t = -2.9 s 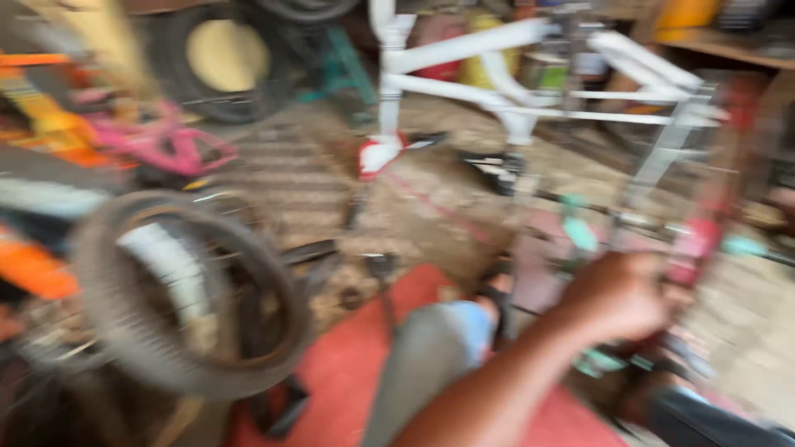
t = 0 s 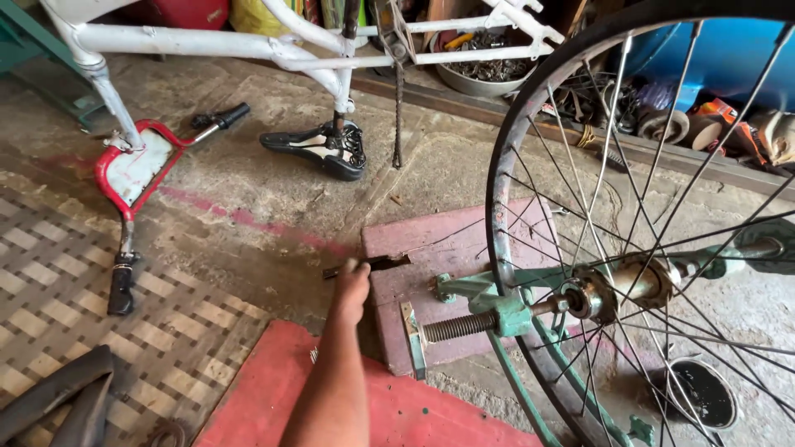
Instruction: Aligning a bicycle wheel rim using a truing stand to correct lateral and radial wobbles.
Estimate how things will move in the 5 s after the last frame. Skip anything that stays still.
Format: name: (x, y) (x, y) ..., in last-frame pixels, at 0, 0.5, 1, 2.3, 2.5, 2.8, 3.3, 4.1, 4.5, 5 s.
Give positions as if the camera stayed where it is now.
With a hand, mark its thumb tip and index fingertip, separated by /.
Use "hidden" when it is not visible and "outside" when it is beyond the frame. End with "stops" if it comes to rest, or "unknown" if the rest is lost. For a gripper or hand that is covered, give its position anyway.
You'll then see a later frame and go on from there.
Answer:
red-rimmed spoked bicycle wheel: (646, 283) (646, 283) (612, 236) (578, 222) (582, 203) (582, 214) (577, 187) (584, 219) (551, 214) (596, 230)
green truing stand: (522, 304) (522, 304) (522, 304) (522, 306) (547, 301) (603, 363) (603, 363) (655, 329) (709, 365) outside
bunch of loose metal spokes: hidden (332, 344) (345, 408) (326, 401) stops
left hand: (358, 269)/(349, 266) (337, 265)/(338, 260) (358, 321)/(352, 305) (509, 366)/(499, 368) (508, 360)/(501, 359) (497, 380)/(483, 373) outside/(682, 426) outside/(767, 414) outside outside/(727, 446)

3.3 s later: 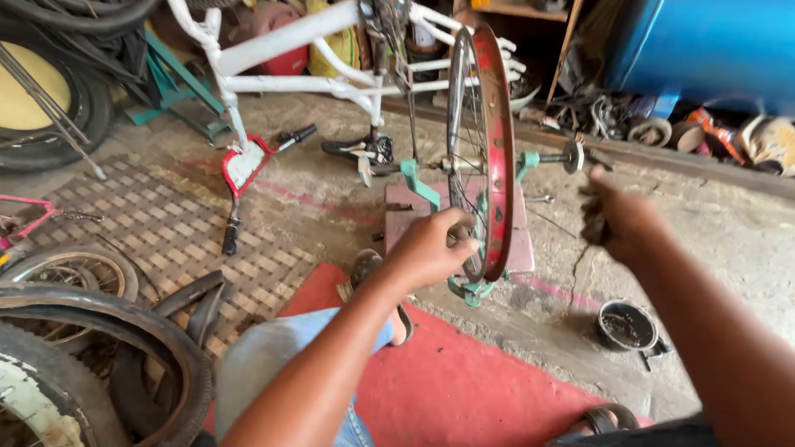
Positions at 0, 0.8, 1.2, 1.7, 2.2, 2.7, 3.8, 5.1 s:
red-rimmed spoked bicycle wheel: (482, 155) (472, 166) (462, 167) (467, 165) (471, 165) (471, 165) (490, 165) (482, 161)
green truing stand: (466, 217) (490, 207) (493, 209) (507, 207) (483, 220) (476, 223) (464, 223) (464, 223)
left hand: (472, 243)/(469, 224) (491, 201)/(479, 202) (480, 248)/(467, 246) (489, 209)/(471, 219) (470, 291)/(455, 280) (475, 284)/(457, 283) (498, 227)/(475, 241) (441, 273)/(437, 272)
right hand: (591, 184)/(579, 193) (506, 262)/(504, 268) (507, 270)/(499, 265) (516, 273)/(505, 262) (524, 255)/(516, 247) (523, 258)/(515, 258) (520, 260)/(510, 253) (506, 269)/(498, 259)

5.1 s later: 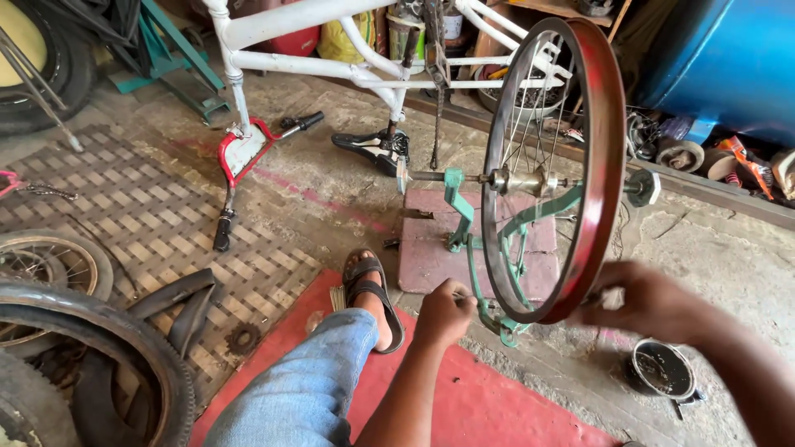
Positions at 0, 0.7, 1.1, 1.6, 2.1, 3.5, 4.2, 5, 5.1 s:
green truing stand: (497, 236) (497, 236) (502, 237) (502, 229) (500, 220) (503, 239) (499, 233) (498, 225) (499, 222)
left hand: (473, 300)/(467, 298) (380, 164)/(381, 185) (428, 147)/(421, 167) (426, 135)/(419, 148) (422, 136)/(416, 137) (430, 149)/(426, 168) (416, 152)/(412, 165) (423, 149)/(415, 176) (426, 152)/(419, 168)
right hand: (571, 315)/(558, 299) (690, 169)/(681, 164) (629, 160)/(623, 199) (632, 159)/(623, 182) (630, 149)/(617, 169) (594, 177)/(607, 193) (592, 171)/(605, 188) (613, 149)/(603, 177) (619, 159)/(605, 170)

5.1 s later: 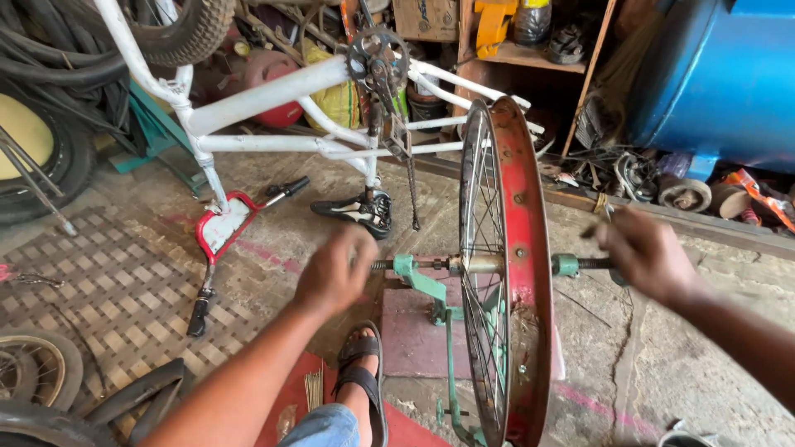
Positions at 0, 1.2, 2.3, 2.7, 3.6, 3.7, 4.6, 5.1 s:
green truing stand: (468, 310) (469, 308) (470, 316) (471, 317) (477, 337) (477, 337) (500, 347) (500, 342)
left hand: (376, 238)/(373, 252) (379, 242)/(379, 250) (376, 248)/(375, 250) (396, 229)/(383, 247) outside/(435, 413) (456, 440)/(440, 412) outside/(475, 433) (481, 446)/(471, 434)
right hand: (598, 232)/(588, 239) (589, 265)/(586, 254) (592, 272)/(590, 266) (590, 243)/(601, 258) (587, 323)/(589, 316) (567, 373)/(567, 359) (545, 438)/(535, 416) (544, 433)/(534, 410)

